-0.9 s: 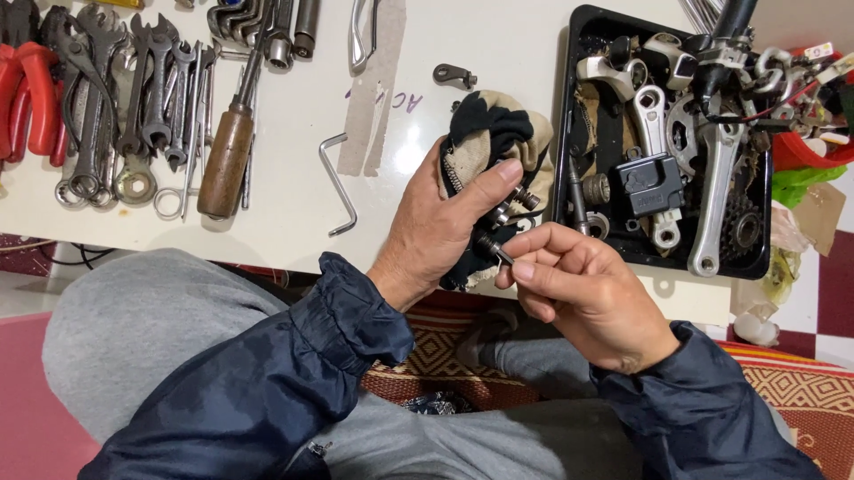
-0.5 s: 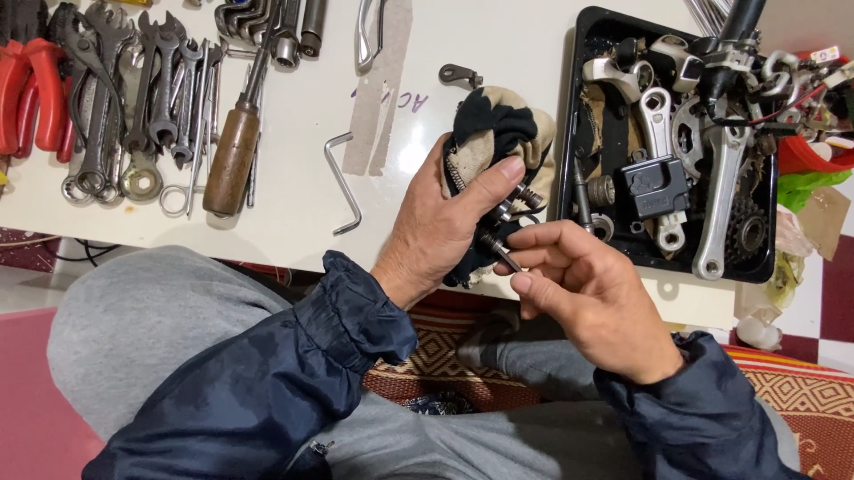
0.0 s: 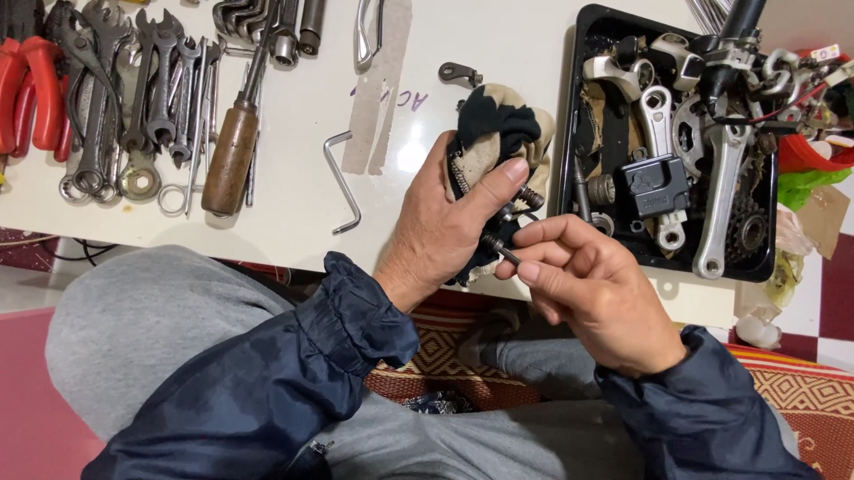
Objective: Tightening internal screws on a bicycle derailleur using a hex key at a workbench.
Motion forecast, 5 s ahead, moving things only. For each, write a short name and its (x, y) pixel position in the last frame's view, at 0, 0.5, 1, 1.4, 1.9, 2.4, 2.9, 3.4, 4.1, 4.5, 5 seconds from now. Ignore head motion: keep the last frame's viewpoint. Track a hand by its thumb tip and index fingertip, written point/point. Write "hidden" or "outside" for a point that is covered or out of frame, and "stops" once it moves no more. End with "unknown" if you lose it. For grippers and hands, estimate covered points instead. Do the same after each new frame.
black hex key: (511, 257) (514, 247) (511, 249) (510, 242) (528, 223) (535, 203) (531, 194) (526, 184) (516, 206) (512, 219) (500, 209)
black and beige rag: (499, 136) (490, 124) (489, 127) (488, 122) (518, 76) (507, 74) (507, 65) (518, 18) (498, 68) (502, 80) (478, 105)
black and silver derailleur part: (506, 217) (503, 208) (499, 207) (499, 202) (519, 174) (519, 148) (519, 140) (529, 128) (511, 153) (512, 162) (485, 161)
left hand: (515, 165)/(506, 143) (507, 158)/(495, 121) (502, 154)/(496, 124) (503, 148)/(496, 108) (529, 104)/(512, 60) (532, 59)/(547, 60) (530, 48)/(543, 58) (545, 39)/(522, 24) (530, 61)/(532, 59) (535, 79)/(523, 74) (508, 95)/(512, 112)
right hand: (523, 265)/(515, 244) (537, 257)/(521, 241) (528, 253)/(516, 247) (525, 247)/(518, 244) (547, 227)/(535, 221) (558, 212)/(547, 207) (552, 202)/(543, 198) (546, 188)/(539, 185) (533, 210)/(525, 211) (513, 238)/(516, 235) (508, 208)/(525, 217)

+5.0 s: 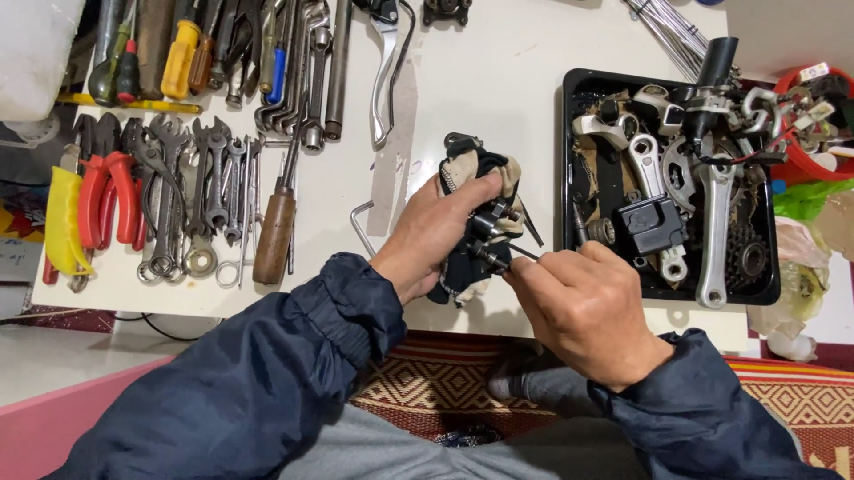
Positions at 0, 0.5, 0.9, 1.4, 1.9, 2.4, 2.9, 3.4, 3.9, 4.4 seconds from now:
black hex key: (503, 267) (517, 266) (520, 265) (488, 284) (470, 282) (484, 267) (511, 277) hidden hidden hidden
black and beige rag: (475, 184) (486, 185) (479, 184) (471, 173) (467, 171) (461, 170) (473, 173) (473, 175) (476, 181) (472, 182)
black and silver derailleur part: (486, 229) (492, 228) (488, 230) (478, 221) (476, 216) (470, 217) (479, 219) (488, 223) (497, 222) (497, 222)
left hand: (499, 176)/(505, 186) (501, 176)/(518, 191) (508, 214)/(507, 182) (507, 188)/(483, 174) (503, 182)/(483, 172) (495, 177)/(474, 174) (491, 152)/(488, 174) (492, 176)/(508, 187) (477, 160)/(510, 179) (464, 159)/(503, 168)
right hand: (509, 268)/(525, 274) (521, 274)/(534, 276) (521, 275)/(532, 274) (503, 283)/(504, 288) (484, 282)/(489, 290) (500, 266)/(504, 274) (515, 214)/(528, 189) (475, 261)/(499, 182) (466, 260)/(502, 171) (469, 245)/(494, 176)

